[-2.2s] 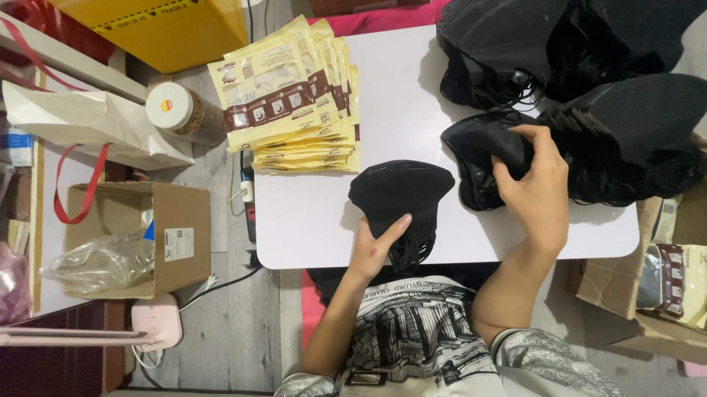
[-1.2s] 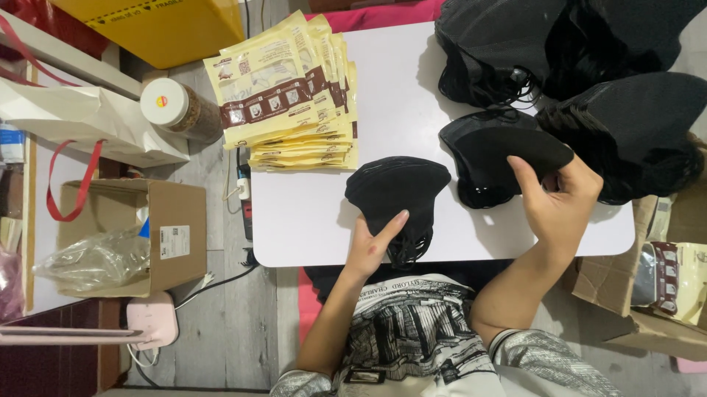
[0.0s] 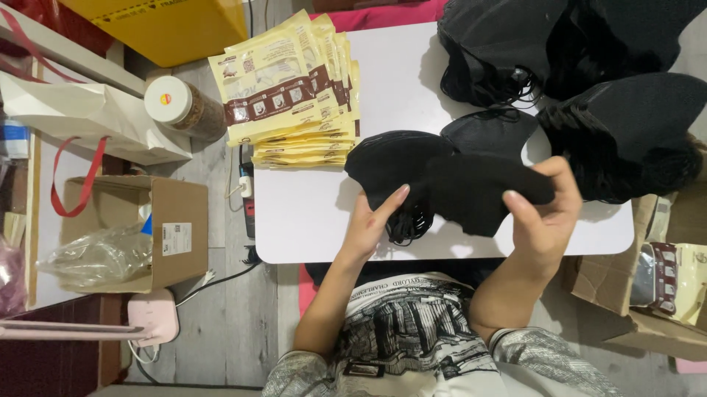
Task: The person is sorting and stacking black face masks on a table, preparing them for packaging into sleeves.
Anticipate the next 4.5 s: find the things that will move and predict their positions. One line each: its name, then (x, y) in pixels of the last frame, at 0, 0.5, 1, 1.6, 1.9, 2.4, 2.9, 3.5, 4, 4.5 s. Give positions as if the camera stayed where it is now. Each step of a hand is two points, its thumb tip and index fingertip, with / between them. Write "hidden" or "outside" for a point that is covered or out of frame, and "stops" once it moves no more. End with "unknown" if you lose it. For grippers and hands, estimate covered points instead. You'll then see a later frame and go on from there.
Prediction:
stack of black face masks: (395, 171) (408, 165) (417, 155) (421, 177) (420, 178) (418, 182) (426, 188) (429, 220) (425, 220) (410, 207)
single black face mask: (484, 192) (443, 260) (405, 186) (421, 188) (418, 187) (416, 190) (424, 194) hidden hidden hidden
left hand: (406, 190)/(408, 175) (417, 182)/(413, 162) (404, 212)/(399, 181) (416, 205)/(413, 185) (400, 205)/(400, 186) (391, 222)/(400, 183) (436, 242)/(421, 186) (430, 256)/(413, 225) (437, 243)/(417, 209) (406, 224)/(405, 199)
right hand: (510, 194)/(529, 185) (464, 240)/(454, 245) (439, 181)/(457, 185) (458, 170)/(480, 176) (450, 163)/(485, 154) (450, 166)/(473, 130) (461, 171)/(486, 133) (441, 231)/(457, 173) (419, 244)/(419, 196) (406, 229)/(409, 163)

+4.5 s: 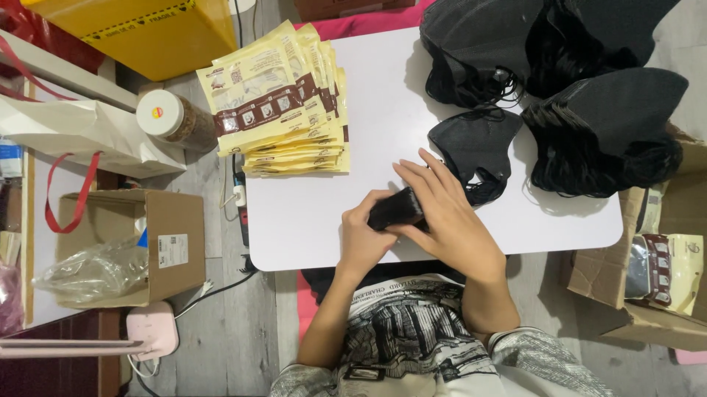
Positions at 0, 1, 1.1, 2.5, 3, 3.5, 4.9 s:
left hand: (396, 226)/(393, 202) (390, 230)/(378, 203) (390, 232)/(379, 204) (408, 223)/(403, 201) (405, 219)/(402, 208) (403, 216)/(402, 205) (404, 212)/(400, 206)
right hand: (394, 232)/(393, 166) (414, 228)/(426, 204) (415, 228)/(427, 206) (425, 196)/(433, 174) (455, 159)/(472, 136) (485, 135)/(493, 123) (471, 162)/(489, 119)

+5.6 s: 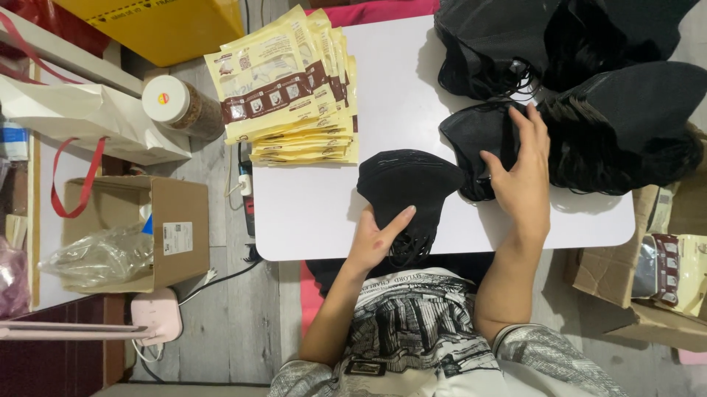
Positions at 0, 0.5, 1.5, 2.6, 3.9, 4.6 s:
single black face mask: (488, 136) (488, 136) (488, 136) (490, 136) (493, 137) (542, 164)
right hand: (482, 154)/(510, 109) (481, 154)/(513, 108) (481, 152)/(518, 107) (482, 153)/(522, 105) (487, 157)/(502, 140) (575, 172)/(583, 174)

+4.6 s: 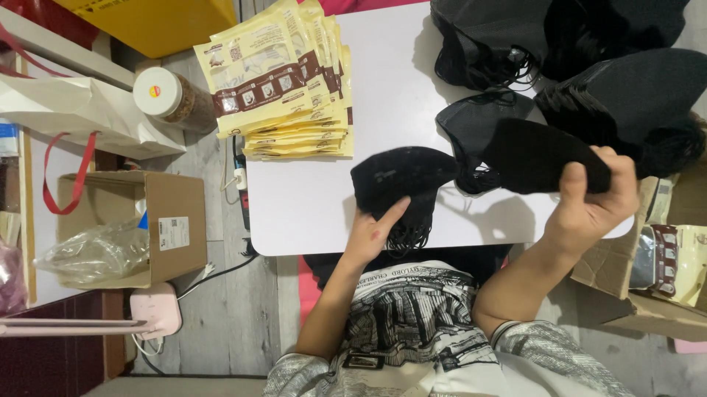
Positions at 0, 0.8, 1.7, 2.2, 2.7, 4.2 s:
stack of black face masks: (401, 185) (396, 180) (393, 235) (392, 192) (395, 199) (407, 179)
single black face mask: (541, 157) (399, 189) hidden hidden hidden hidden
left hand: (406, 205)/(402, 187) (400, 218)/(394, 217) (386, 281)/(381, 215) (405, 208)/(389, 172) (398, 216)/(382, 180) (408, 190)/(399, 197)
right hand: (576, 164)/(584, 166) (419, 170)/(441, 179) (393, 238)/(394, 211) (381, 218)/(409, 147) (407, 212)/(421, 178) (430, 181)/(447, 145)

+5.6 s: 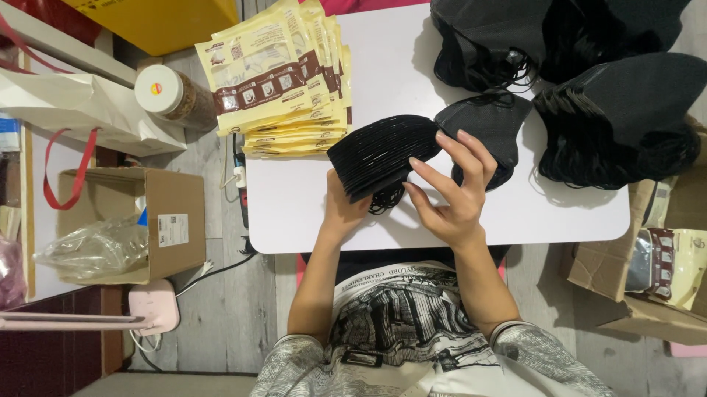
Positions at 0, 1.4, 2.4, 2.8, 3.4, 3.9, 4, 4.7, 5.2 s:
right hand: (405, 179)/(412, 161) (416, 175)/(417, 188) (414, 177)/(415, 190) (416, 176)/(417, 186) (414, 177)/(424, 152) (416, 175)/(417, 169) (418, 173)/(418, 172) (414, 177)/(416, 180) (415, 175)/(416, 183)

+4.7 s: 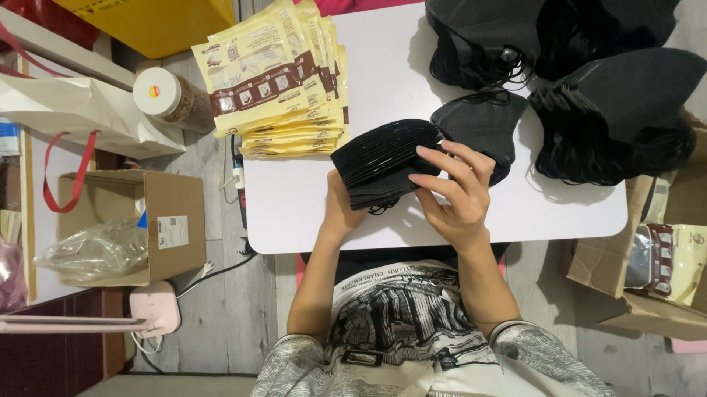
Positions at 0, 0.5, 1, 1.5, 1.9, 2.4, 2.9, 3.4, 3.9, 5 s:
stack of black face masks: (386, 163) (386, 164) (387, 164) (388, 165) (389, 164) (387, 165) (390, 168) (389, 170) (394, 175) (393, 181)
left hand: (369, 181)/(361, 192) (370, 178)/(363, 190) (370, 180)/(362, 189) (372, 179)/(361, 188) (370, 180)/(363, 188) (369, 179)/(363, 187) (373, 179)/(365, 188) (370, 181)/(365, 191) (379, 176)/(377, 178) (397, 174)/(396, 152)
right hand: (410, 175)/(411, 178) (411, 173)/(412, 181) (413, 173)/(417, 180) (410, 175)/(426, 144) (412, 179)/(418, 163) (407, 177)/(413, 175) (407, 174)/(420, 150) (406, 175)/(417, 165) (407, 175)/(421, 148) (405, 182)/(417, 173)

